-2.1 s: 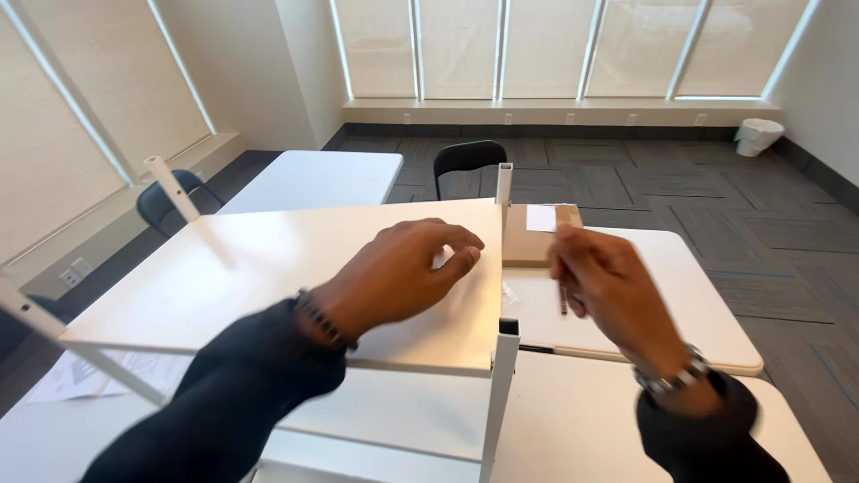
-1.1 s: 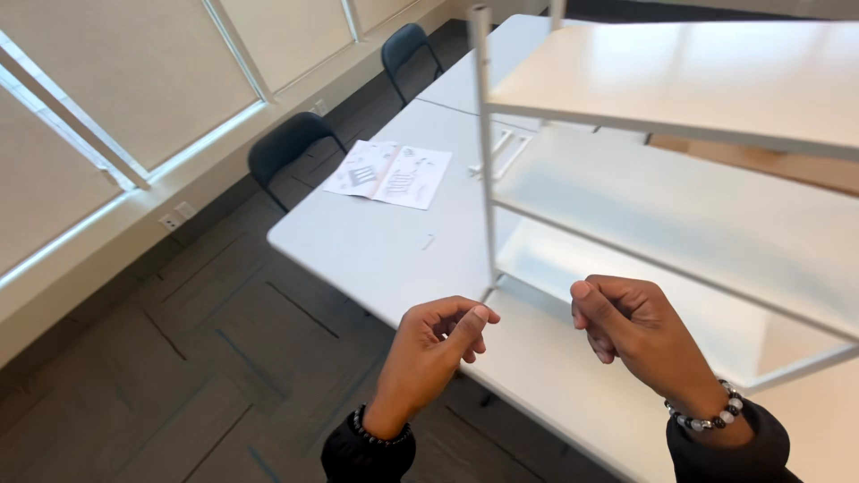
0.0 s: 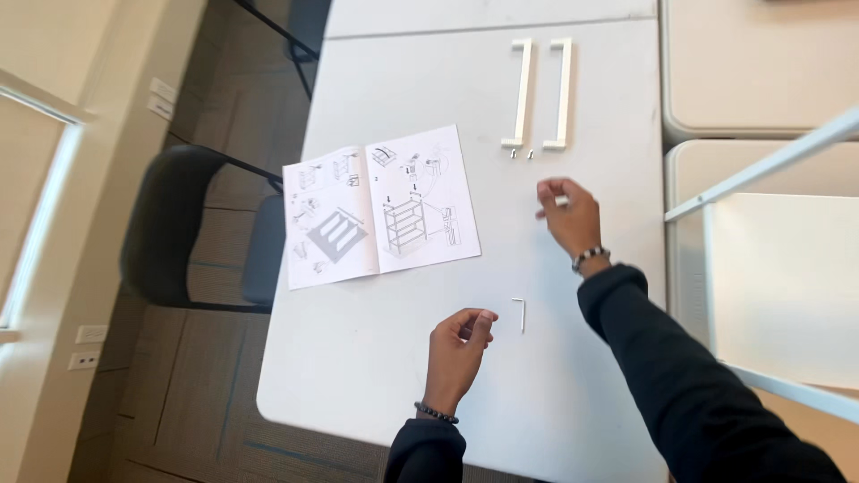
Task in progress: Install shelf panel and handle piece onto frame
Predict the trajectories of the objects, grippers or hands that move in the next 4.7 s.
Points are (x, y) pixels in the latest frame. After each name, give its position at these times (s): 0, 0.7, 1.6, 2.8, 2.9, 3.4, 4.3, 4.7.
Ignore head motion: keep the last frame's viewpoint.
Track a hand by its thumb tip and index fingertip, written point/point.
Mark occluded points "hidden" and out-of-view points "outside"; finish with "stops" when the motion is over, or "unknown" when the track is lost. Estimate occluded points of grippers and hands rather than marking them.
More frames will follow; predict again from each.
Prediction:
left hand: (489, 317)/(498, 319) (486, 232)/(495, 243) outside unknown
right hand: (542, 189)/(541, 191) (531, 159)/(530, 160) outside unknown

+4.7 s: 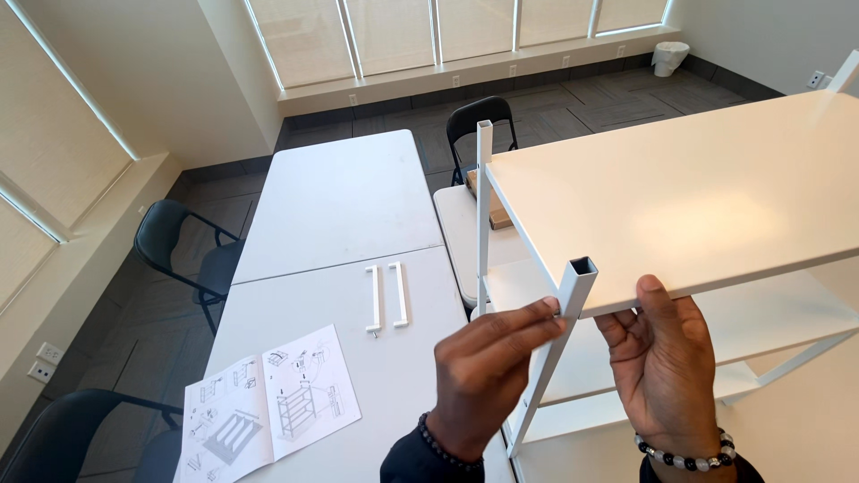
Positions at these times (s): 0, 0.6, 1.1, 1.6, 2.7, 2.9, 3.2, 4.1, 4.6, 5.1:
left hand: (533, 323)/(554, 315) (551, 332)/(550, 307) (553, 330)/(554, 308) (554, 331)/(555, 312) (545, 331)/(551, 308) (553, 323)/(549, 312) (540, 325)/(547, 309) (554, 350)/(555, 341) (426, 374)/(425, 364) (361, 438)/(359, 433)
right hand: (649, 280)/(643, 292) (650, 281)/(637, 297) (638, 286)/(636, 294) (638, 287)/(634, 296) (635, 291)/(630, 299) (635, 290)/(630, 302) (634, 290)/(628, 296) (637, 296)/(627, 301) (542, 392)/(550, 395) (399, 421)/(406, 422)

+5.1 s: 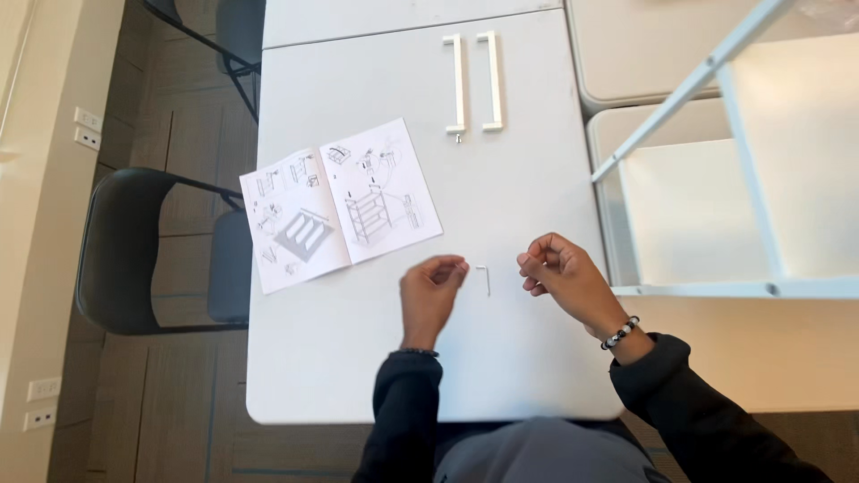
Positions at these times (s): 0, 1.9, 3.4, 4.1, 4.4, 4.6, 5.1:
small silver screw: (458, 138) (583, 139) outside outside outside outside outside
left hand: (464, 266)/(461, 259) (587, 119)/(595, 119) outside outside outside outside outside

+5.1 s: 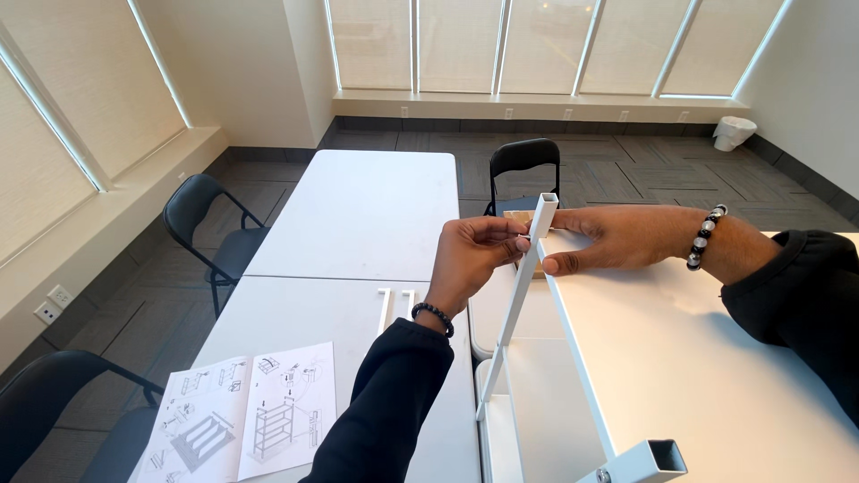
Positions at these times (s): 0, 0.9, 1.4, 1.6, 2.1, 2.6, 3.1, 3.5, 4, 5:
left hand: (528, 243)/(526, 231) (532, 247)/(526, 241) (534, 248)/(527, 239) (529, 238)/(532, 238) (523, 240)/(521, 206) (525, 249)/(524, 216) (526, 244)/(525, 212) (526, 239)/(523, 239) (518, 235)/(513, 240) (514, 237)/(512, 235)
right hand: (550, 258)/(530, 226) (545, 265)/(525, 226) (545, 266)/(524, 221) (544, 263)/(528, 217) (539, 261)/(519, 217) (540, 262)/(522, 218) (540, 263)/(524, 218) (539, 262)/(524, 220) (532, 264)/(518, 225) (532, 258)/(527, 226)

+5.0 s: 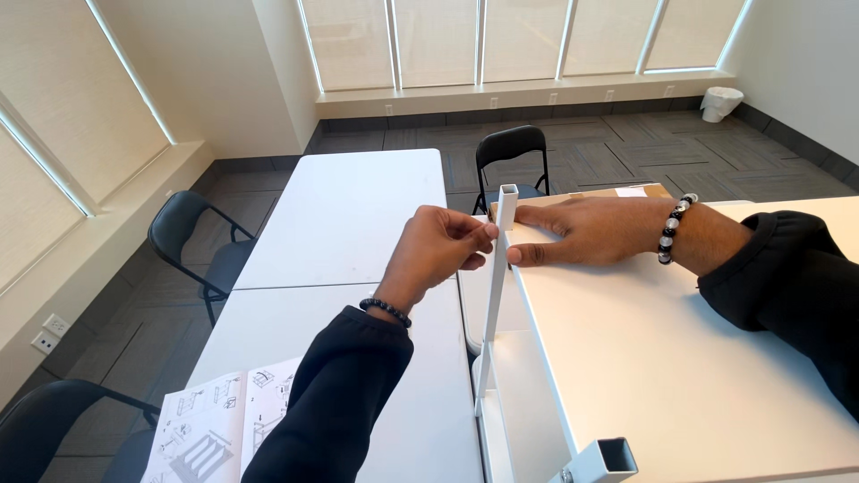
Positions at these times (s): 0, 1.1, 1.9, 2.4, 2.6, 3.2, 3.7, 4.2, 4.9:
left hand: (493, 231)/(492, 230) (480, 231)/(482, 198) (452, 267)/(469, 244) (329, 464)/(342, 459) outside outside outside outside outside
right hand: (511, 252)/(508, 218) (502, 250)/(506, 220) (515, 260)/(523, 226) outside outside outside outside outside outside

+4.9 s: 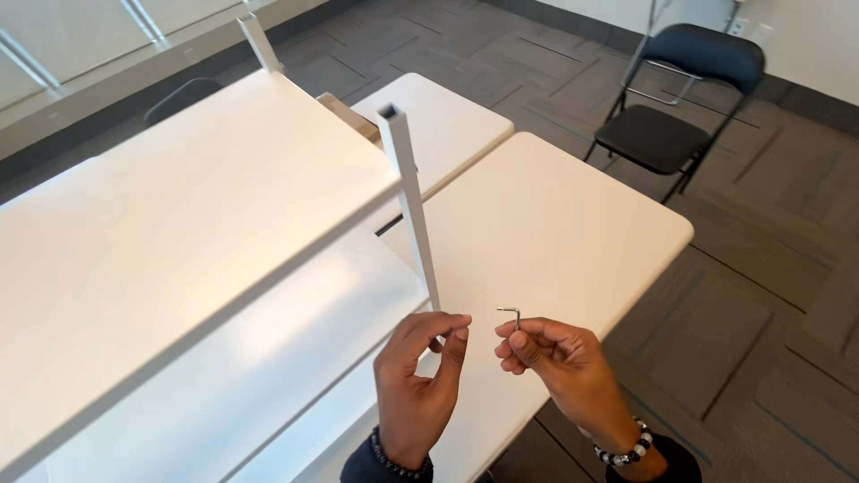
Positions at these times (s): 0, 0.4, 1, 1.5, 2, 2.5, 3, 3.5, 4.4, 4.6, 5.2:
L-shaped metal Allen key: (517, 317) (465, 188) (422, 152) (420, 158) (418, 166) (415, 123) (461, 142) (463, 152) (463, 161) (453, 163) (454, 156)
left hand: (460, 330)/(468, 323) (374, 193)/(373, 173) (377, 133)/(381, 95) (372, 136)/(381, 104) (375, 158)/(379, 114) (382, 158)/(383, 113) (376, 155)/(377, 109) (378, 160)/(377, 114) (382, 159)/(379, 112) (396, 176)/(379, 115) (382, 211)/(374, 120)
right hand: (513, 337)/(496, 331) (470, 224)/(450, 231) (424, 191)/(402, 207) (423, 197)/(400, 215) (416, 201)/(401, 210) (401, 140)/(378, 116) (469, 171)/(427, 196) (513, 124)/(423, 154) (485, 162)/(436, 221) (475, 178)/(442, 233) (473, 193)/(462, 235)

